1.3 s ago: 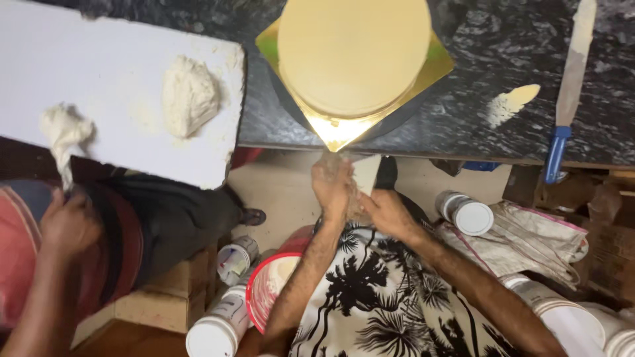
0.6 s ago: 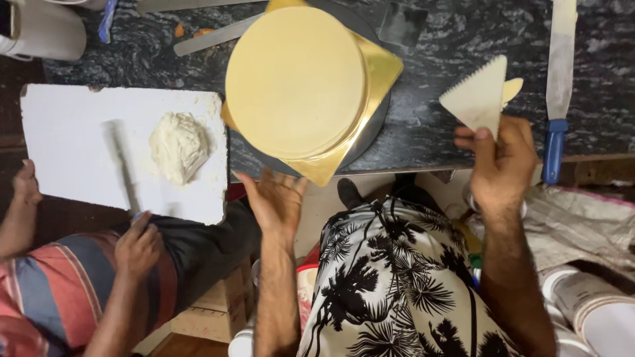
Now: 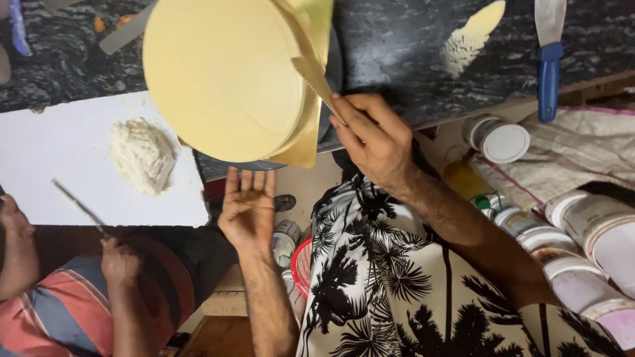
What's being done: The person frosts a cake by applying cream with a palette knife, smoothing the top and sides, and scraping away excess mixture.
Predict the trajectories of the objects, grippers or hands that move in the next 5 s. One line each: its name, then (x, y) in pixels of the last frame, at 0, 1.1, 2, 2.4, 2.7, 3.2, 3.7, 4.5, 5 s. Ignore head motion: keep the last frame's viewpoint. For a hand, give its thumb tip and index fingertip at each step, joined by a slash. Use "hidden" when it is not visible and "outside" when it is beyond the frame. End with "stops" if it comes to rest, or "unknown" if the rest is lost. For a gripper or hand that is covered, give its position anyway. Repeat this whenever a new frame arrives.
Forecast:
round yellow frosted cake on gold board: (228, 69) (225, 67) (228, 65) (222, 66) (226, 64) (221, 69) (198, 82) (248, 65) (206, 97)
dark grey cake turntable: (253, 84) (250, 81) (248, 77) (244, 77) (245, 78) (244, 80) (219, 87) (262, 70) (232, 98)
white triangular serrated scraper: (316, 81) (317, 87) (315, 91) (311, 91) (315, 91) (310, 97) (364, 92) outside hidden
left hand: (245, 199)/(235, 161) (264, 198)/(238, 157) (294, 207)/(284, 166) (304, 210)/(294, 168) (264, 194)/(240, 159) (272, 198)/(252, 165) (218, 196)/(211, 169) (232, 149)/(237, 134) (163, 159)/(175, 139)
right hand: (337, 115)/(336, 92) (341, 123)/(339, 100) (338, 127)/(338, 104) (338, 128)/(336, 106) (337, 130)/(337, 107) (334, 134)/(333, 111) (393, 121)/(392, 113) outside outside

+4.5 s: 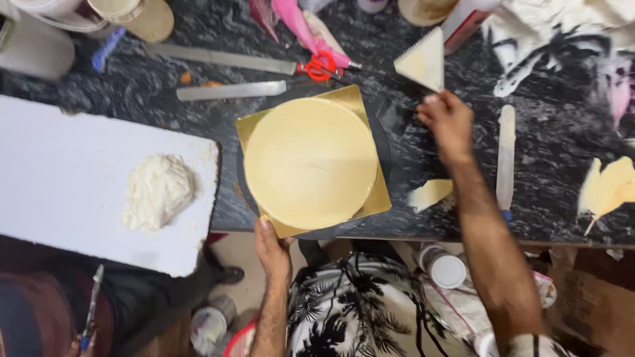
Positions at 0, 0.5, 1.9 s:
round yellow frosted cake on gold board: (311, 163) (274, 177) (279, 165)
dark grey cake turntable: (314, 167) (285, 182) (289, 172)
black rectangular scraper: (396, 115) (391, 120) (370, 198)
left hand: (264, 223)/(267, 209) (202, 218)/(215, 201) (317, 288)/(316, 249)
right hand: (425, 105)/(430, 93) (390, 130)/(406, 124) (380, 183)/(385, 185)

